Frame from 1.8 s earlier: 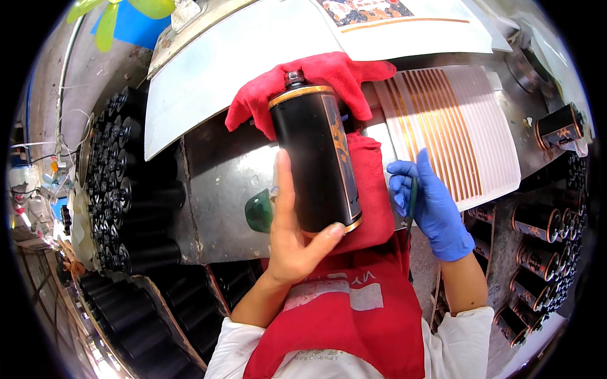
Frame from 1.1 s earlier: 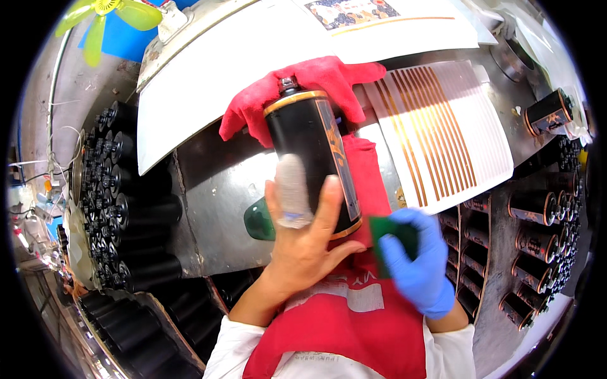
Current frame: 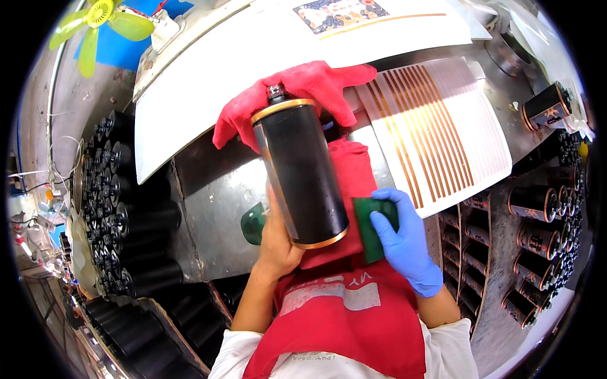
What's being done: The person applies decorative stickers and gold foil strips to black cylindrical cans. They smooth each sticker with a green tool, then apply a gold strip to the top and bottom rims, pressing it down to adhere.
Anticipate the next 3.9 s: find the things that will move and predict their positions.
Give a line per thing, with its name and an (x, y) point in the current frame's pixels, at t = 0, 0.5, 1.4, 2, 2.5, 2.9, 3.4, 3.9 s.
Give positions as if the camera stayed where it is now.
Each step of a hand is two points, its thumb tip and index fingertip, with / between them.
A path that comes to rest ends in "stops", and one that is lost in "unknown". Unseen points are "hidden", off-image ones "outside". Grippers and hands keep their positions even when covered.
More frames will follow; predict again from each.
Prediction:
black bottle with label and gold rims: (301, 172) (297, 174) (301, 170) (300, 173) (326, 226) (520, 250) (526, 235) hidden
black bottle: hidden hidden hidden hidden hidden hidden (151, 218) (154, 252)
green scraper card: (374, 226) (365, 229) (362, 224) (321, 112) (384, 187) (534, 284) (529, 260) (499, 173)
left hand: (319, 234)/(263, 188) (321, 238)/(275, 189) (332, 238)/(283, 186) (273, 241)/(235, 197) (162, 243)/(157, 215) (135, 202)/(110, 211) (116, 209)/(109, 213) (126, 254)/(130, 262)
right hand: (374, 216)/(378, 195) (364, 217)/(365, 197) (362, 217)/(364, 195) (287, 81)/(292, 83) (331, 157)/(345, 142) (553, 247)/(550, 251) (547, 239)/(546, 245) (497, 126)/(497, 121)

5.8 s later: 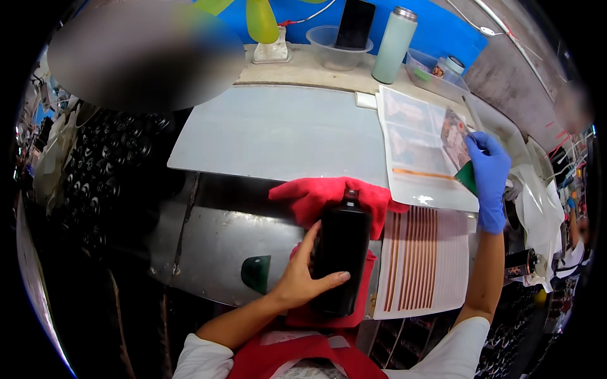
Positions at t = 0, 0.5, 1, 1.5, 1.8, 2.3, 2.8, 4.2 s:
decorative patterned sticker: (456, 139) (345, 321) (335, 267) (337, 260) (342, 262) (339, 258) (342, 263) (336, 261)
green scraper card: (467, 177) (417, 354) (387, 275) (385, 265) (377, 285) (360, 309) (381, 274) (361, 322)
left hand: (347, 277)/(319, 224) (274, 300)/(314, 249) (321, 226)/(322, 229) (318, 217)/(319, 213) (327, 232)/(323, 211) (336, 285)/(333, 237) (337, 272)/(344, 236) (321, 273)/(323, 231)
right hand: (472, 142)/(475, 137) (400, 300)/(404, 291) (368, 234)/(369, 233) (373, 225)/(374, 224) (372, 245)/(370, 234) (343, 281)/(361, 247) (387, 234)/(386, 229) (343, 297)/(357, 284)

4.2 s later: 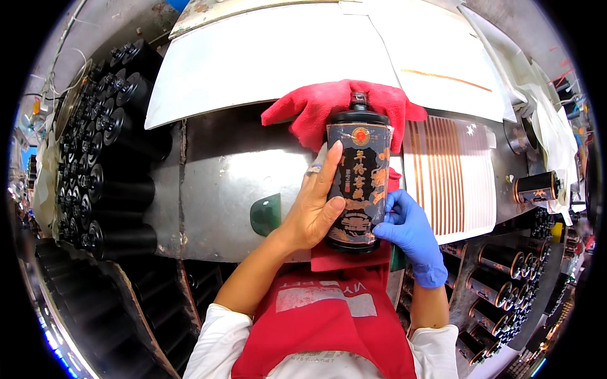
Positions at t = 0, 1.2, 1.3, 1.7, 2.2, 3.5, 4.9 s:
green scraper card: (397, 257) (423, 213) (415, 199) (403, 187) (439, 193) (402, 175) (396, 184)
rounded green scraper: (266, 214) (266, 214) (266, 214) (266, 214) (269, 217) (331, 165) (311, 205)
left hand: (344, 201)/(337, 150) (341, 170)/(325, 132) (339, 148)/(337, 138) (327, 131)/(343, 139) (273, 197)/(258, 175) (323, 144)/(315, 136) (308, 193)/(298, 184)
right hand: (373, 228)/(386, 211) (405, 184)/(394, 169) (404, 156)/(390, 149) (394, 130)/(371, 155) (437, 189)/(441, 168) (406, 158)/(408, 145) (394, 177)/(405, 163)

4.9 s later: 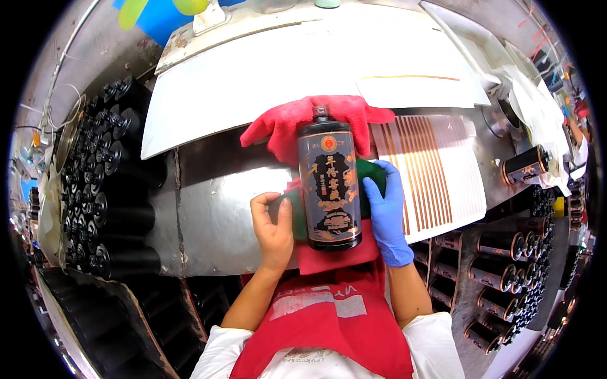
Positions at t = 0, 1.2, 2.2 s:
green scraper card: (370, 185) (349, 111) (361, 119)
rounded green scraper: (293, 214) (248, 225) (248, 225)
left hand: (288, 203)/(279, 196) (325, 258)/(337, 248) (308, 243)/(293, 220)
right hand: (366, 178)/(376, 164) (351, 115)/(347, 95) (366, 129)/(369, 118)

